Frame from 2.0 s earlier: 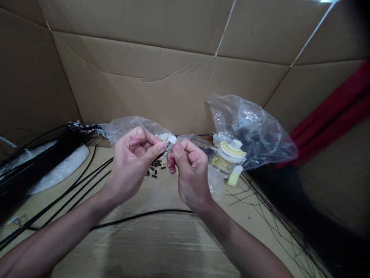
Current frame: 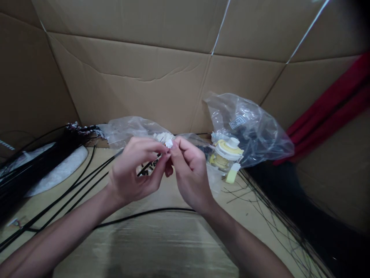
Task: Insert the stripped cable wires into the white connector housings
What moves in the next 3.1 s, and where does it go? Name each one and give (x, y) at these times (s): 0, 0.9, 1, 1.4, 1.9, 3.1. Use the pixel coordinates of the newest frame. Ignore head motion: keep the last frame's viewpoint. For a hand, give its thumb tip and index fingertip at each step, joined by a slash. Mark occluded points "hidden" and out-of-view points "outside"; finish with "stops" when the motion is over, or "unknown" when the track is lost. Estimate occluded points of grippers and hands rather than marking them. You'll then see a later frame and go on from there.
white connector housing: (169, 144) (174, 144) (174, 144) (173, 140) (179, 151) (179, 149)
black cable with colored wire ends: (161, 155) (163, 159) (163, 159) (160, 155) (170, 157) (158, 171)
left hand: (166, 159)/(162, 166) (173, 149)/(134, 148) (171, 149)/(132, 147) (168, 146)/(129, 140) (179, 159)/(147, 138) (172, 166)/(147, 140)
right hand: (167, 138)/(169, 159) (174, 146)/(175, 169) (174, 145)/(176, 169) (173, 146)/(171, 164) (175, 151)/(174, 150) (177, 150)/(178, 143)

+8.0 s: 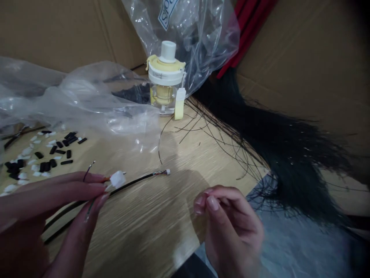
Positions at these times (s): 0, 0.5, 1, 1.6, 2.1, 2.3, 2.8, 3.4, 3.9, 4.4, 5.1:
right hand: (208, 196)/(208, 196) (197, 195)/(196, 194) unknown

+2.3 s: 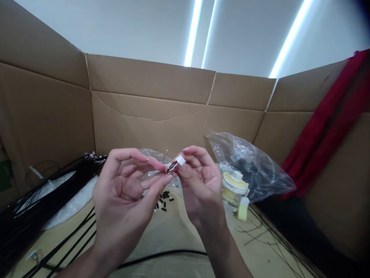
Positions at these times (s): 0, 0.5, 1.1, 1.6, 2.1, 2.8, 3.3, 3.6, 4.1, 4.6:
white connector housing: (180, 160) (175, 158) (177, 167) (184, 167) (185, 170) (184, 167) (187, 162) (185, 165) (184, 169) (180, 169)
black cable with colored wire ends: (165, 173) (151, 181) (166, 179) (165, 191) (163, 184) (160, 183) (176, 177) (174, 178) (165, 177) (161, 177)
left hand: (169, 174)/(150, 161) (163, 175)/(142, 166) (179, 176)/(151, 157) (172, 171)/(154, 156) (168, 166)/(159, 156) (165, 164)/(145, 149) (177, 178)/(164, 165) (176, 180)/(167, 163) (172, 178)/(154, 151) (172, 179)/(148, 141)
right hand: (174, 163)/(187, 152) (172, 174)/(176, 150) (175, 166)/(176, 165) (179, 166)/(183, 162) (179, 170)/(186, 165) (183, 161)/(186, 161) (186, 155)/(187, 158) (184, 160)/(187, 161) (184, 163)/(185, 163) (180, 163)/(180, 163)

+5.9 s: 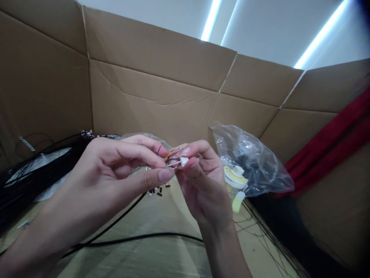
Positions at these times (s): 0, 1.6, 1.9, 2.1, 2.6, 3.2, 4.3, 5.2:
white connector housing: (184, 161) (172, 165) (173, 168) (173, 166) (187, 155) (190, 154) (183, 161) (179, 162)
black cable with colored wire ends: (164, 164) (163, 166) (165, 169) (165, 167) (173, 162) (176, 164) (170, 167) (168, 165)
left hand: (174, 170)/(177, 184) (166, 173)/(166, 182) (169, 172)/(164, 181) (167, 173)/(169, 182) (179, 169)/(188, 159) (182, 169)/(187, 173) (176, 163)/(172, 173) (179, 169)/(178, 160)
right hand: (185, 153)/(188, 155) (174, 161)/(181, 161) (174, 166)/(181, 162) (176, 162)/(183, 158) (186, 151)/(190, 150) (191, 148)/(193, 147) (185, 154)/(187, 158) (180, 157)/(187, 161)

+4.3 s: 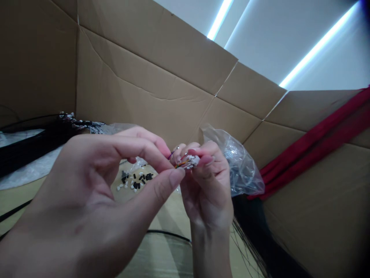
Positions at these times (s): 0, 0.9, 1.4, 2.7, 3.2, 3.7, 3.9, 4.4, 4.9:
white connector housing: (194, 161) (188, 162) (185, 165) (214, 233) (212, 258) outside (222, 272) (244, 240) (230, 177)
black cable with colored wire ends: (176, 167) (174, 164) (171, 163) (204, 231) (203, 253) (203, 275) (212, 266) (218, 252) (199, 185)
left hand: (185, 163)/(178, 173) (188, 169)/(185, 159) (179, 164)/(178, 179) (196, 236)/(196, 226) unknown
right hand: (198, 153)/(197, 157) (191, 156)/(198, 161) (185, 160)/(193, 162) (212, 230)/(215, 232) unknown

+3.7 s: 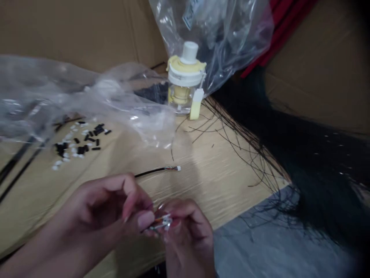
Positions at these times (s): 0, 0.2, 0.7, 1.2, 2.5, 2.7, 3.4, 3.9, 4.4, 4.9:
white connector housing: (167, 222) (151, 241) hidden hidden hidden hidden hidden hidden hidden hidden
black cable with colored wire ends: (149, 227) (109, 261) hidden hidden hidden hidden hidden hidden hidden hidden
right hand: (169, 224)/(171, 219) (159, 234)/(159, 231) unknown

